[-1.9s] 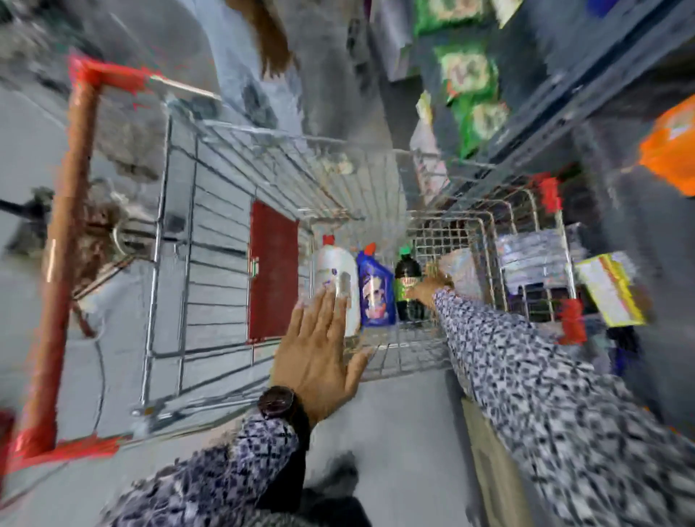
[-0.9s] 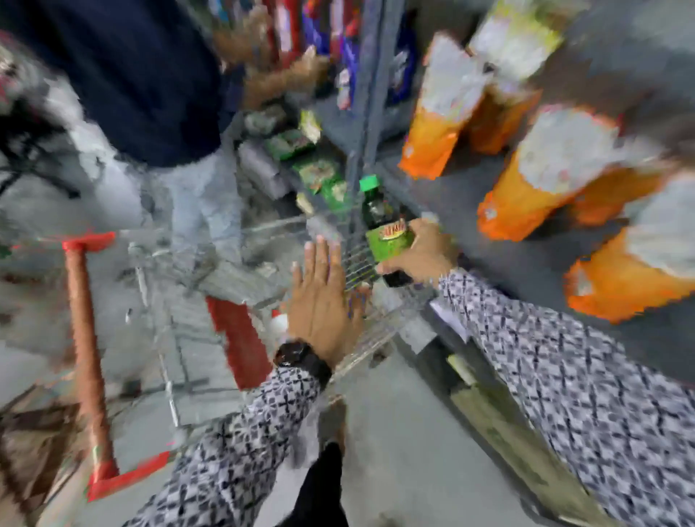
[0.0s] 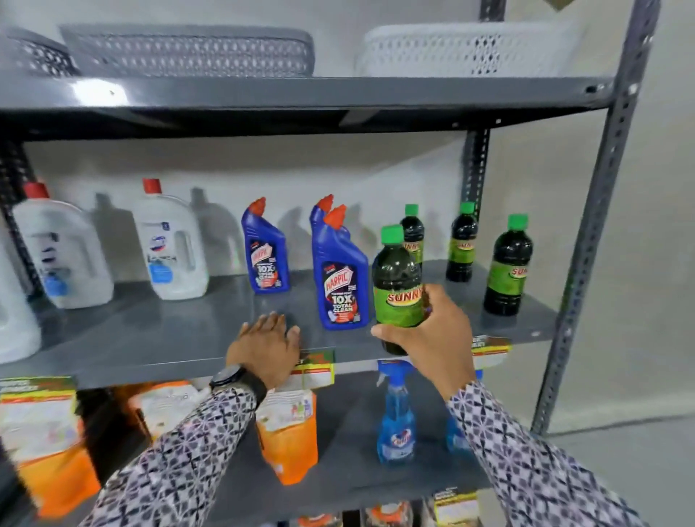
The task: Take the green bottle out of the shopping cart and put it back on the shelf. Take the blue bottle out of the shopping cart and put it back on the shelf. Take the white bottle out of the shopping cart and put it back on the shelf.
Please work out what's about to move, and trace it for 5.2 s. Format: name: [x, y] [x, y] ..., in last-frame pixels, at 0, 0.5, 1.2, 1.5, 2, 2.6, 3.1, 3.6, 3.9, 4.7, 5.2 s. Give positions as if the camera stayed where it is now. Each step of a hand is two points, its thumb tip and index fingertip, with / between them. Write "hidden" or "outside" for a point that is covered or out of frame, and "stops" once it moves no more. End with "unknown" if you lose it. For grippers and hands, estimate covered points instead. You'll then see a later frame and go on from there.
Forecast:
dark bottle with green cap and green Sunny label: [397, 292] [410, 266] hidden hidden hidden hidden [408, 267] stops
blue Harpic bottle with red cap: outside outside outside outside outside outside [307, 395] [267, 301] [248, 271] hidden hidden
left hand: [293, 329]/[282, 317] [294, 326]/[282, 311] outside outside outside outside [290, 431]/[295, 405] [250, 325]/[253, 307] [236, 290]/[240, 279] outside outside
right hand: [373, 329]/[407, 295] [389, 298]/[415, 276] outside outside outside outside [327, 424]/[321, 386] [280, 326]/[281, 303] [260, 292]/[265, 274] outside outside

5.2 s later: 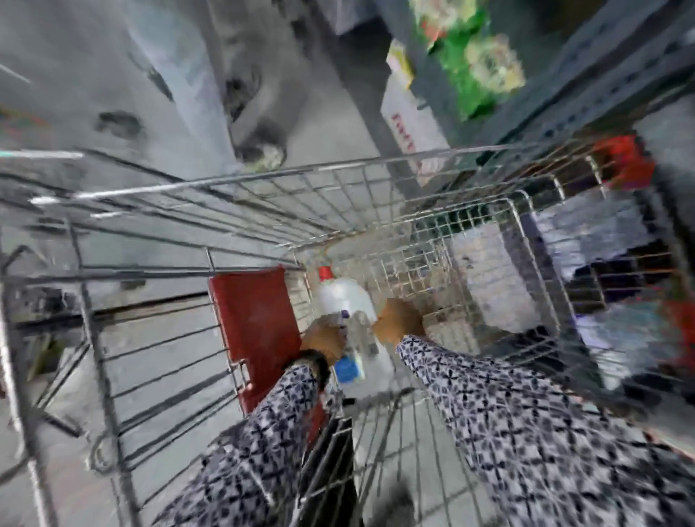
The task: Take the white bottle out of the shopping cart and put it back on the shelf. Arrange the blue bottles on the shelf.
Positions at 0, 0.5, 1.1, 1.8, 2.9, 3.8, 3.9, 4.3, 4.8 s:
right hand: [376, 326]/[384, 317] [370, 327]/[376, 335] unknown

